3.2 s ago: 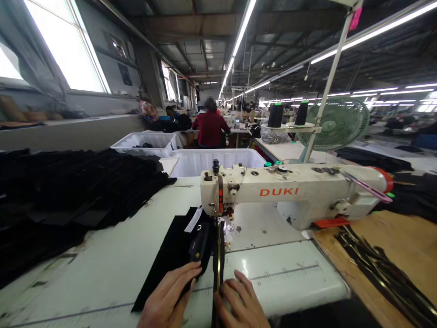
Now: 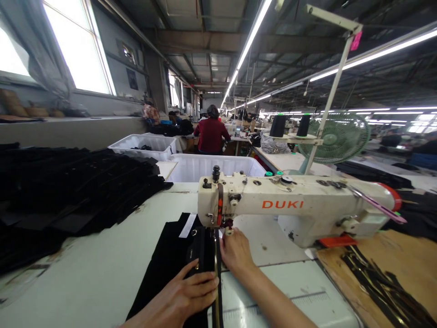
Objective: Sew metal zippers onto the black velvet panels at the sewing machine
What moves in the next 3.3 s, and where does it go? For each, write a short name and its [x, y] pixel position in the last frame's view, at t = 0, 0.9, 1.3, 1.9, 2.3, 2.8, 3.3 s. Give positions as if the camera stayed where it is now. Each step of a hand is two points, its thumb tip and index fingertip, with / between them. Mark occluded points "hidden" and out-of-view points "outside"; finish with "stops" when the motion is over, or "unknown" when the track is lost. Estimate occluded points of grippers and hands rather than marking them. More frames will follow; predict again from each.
black zipper with brass teeth: [217, 278] [218, 268] [216, 254] [216, 248] [216, 243] stops
black velvet panel with white strip and ring: [178, 267] [181, 253] [181, 241] [181, 236] [182, 230] [183, 227] [186, 224]
left hand: [214, 315]/[227, 293] [203, 278]/[220, 269] [206, 285]/[219, 250] [203, 270]/[218, 246] [206, 272]/[218, 234] [203, 277]/[214, 240] [195, 240]/[204, 228]
right hand: [224, 235]/[222, 236] [223, 254]/[210, 244] [224, 259]/[211, 251] [223, 256]/[212, 246] [226, 253]/[213, 239] stops

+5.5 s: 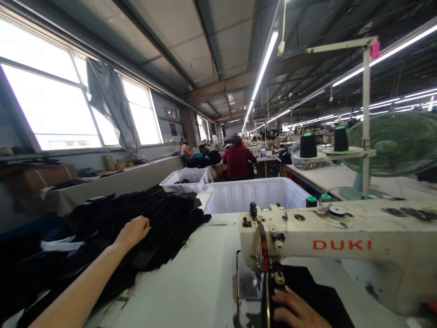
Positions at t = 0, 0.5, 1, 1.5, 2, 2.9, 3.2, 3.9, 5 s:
black zipper with brass teeth: hidden [273, 322] outside outside [269, 326] [269, 318] [269, 319] [269, 320] [269, 315]
black velvet panel with white strip and ring: hidden [321, 322] outside outside [311, 317] [315, 318] [316, 319] [314, 316] [312, 311]
black velvet panel with flap: [140, 242] [181, 314] [206, 318] [231, 322] [226, 316] [229, 306] [229, 307] [229, 307] [229, 302]
left hand: [152, 226]/[148, 228] [203, 301]/[198, 313] unknown

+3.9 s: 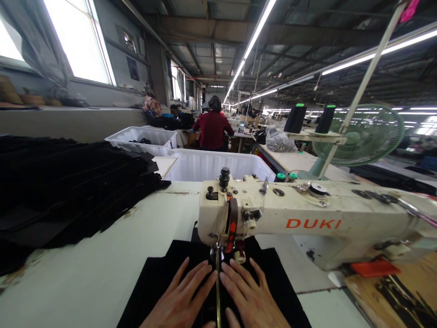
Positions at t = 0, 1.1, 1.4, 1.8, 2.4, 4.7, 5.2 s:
black zipper with brass teeth: [218, 296] [219, 291] [221, 324] [224, 318] [220, 327] hidden hidden
black velvet panel with white strip and ring: [265, 288] [265, 284] outside outside outside hidden hidden
black velvet panel with flap: [171, 290] [173, 283] outside outside outside hidden hidden
left hand: [211, 316]/[217, 276] [207, 294]/[219, 259] outside/[221, 327] outside outside unknown
right hand: [237, 299]/[220, 277] [232, 283]/[218, 259] outside/[220, 317] outside outside unknown

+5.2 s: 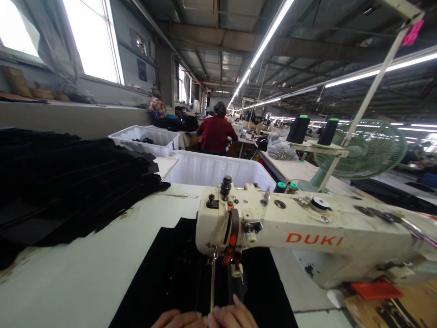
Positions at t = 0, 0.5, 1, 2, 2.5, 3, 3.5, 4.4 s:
black velvet panel with white strip and ring: hidden [255, 278] [256, 267] [257, 267] [258, 265] [256, 266] [258, 265] [255, 261]
black velvet panel with flap: hidden [169, 263] [174, 253] [178, 254] [172, 252] [173, 251] [174, 246] [174, 240]

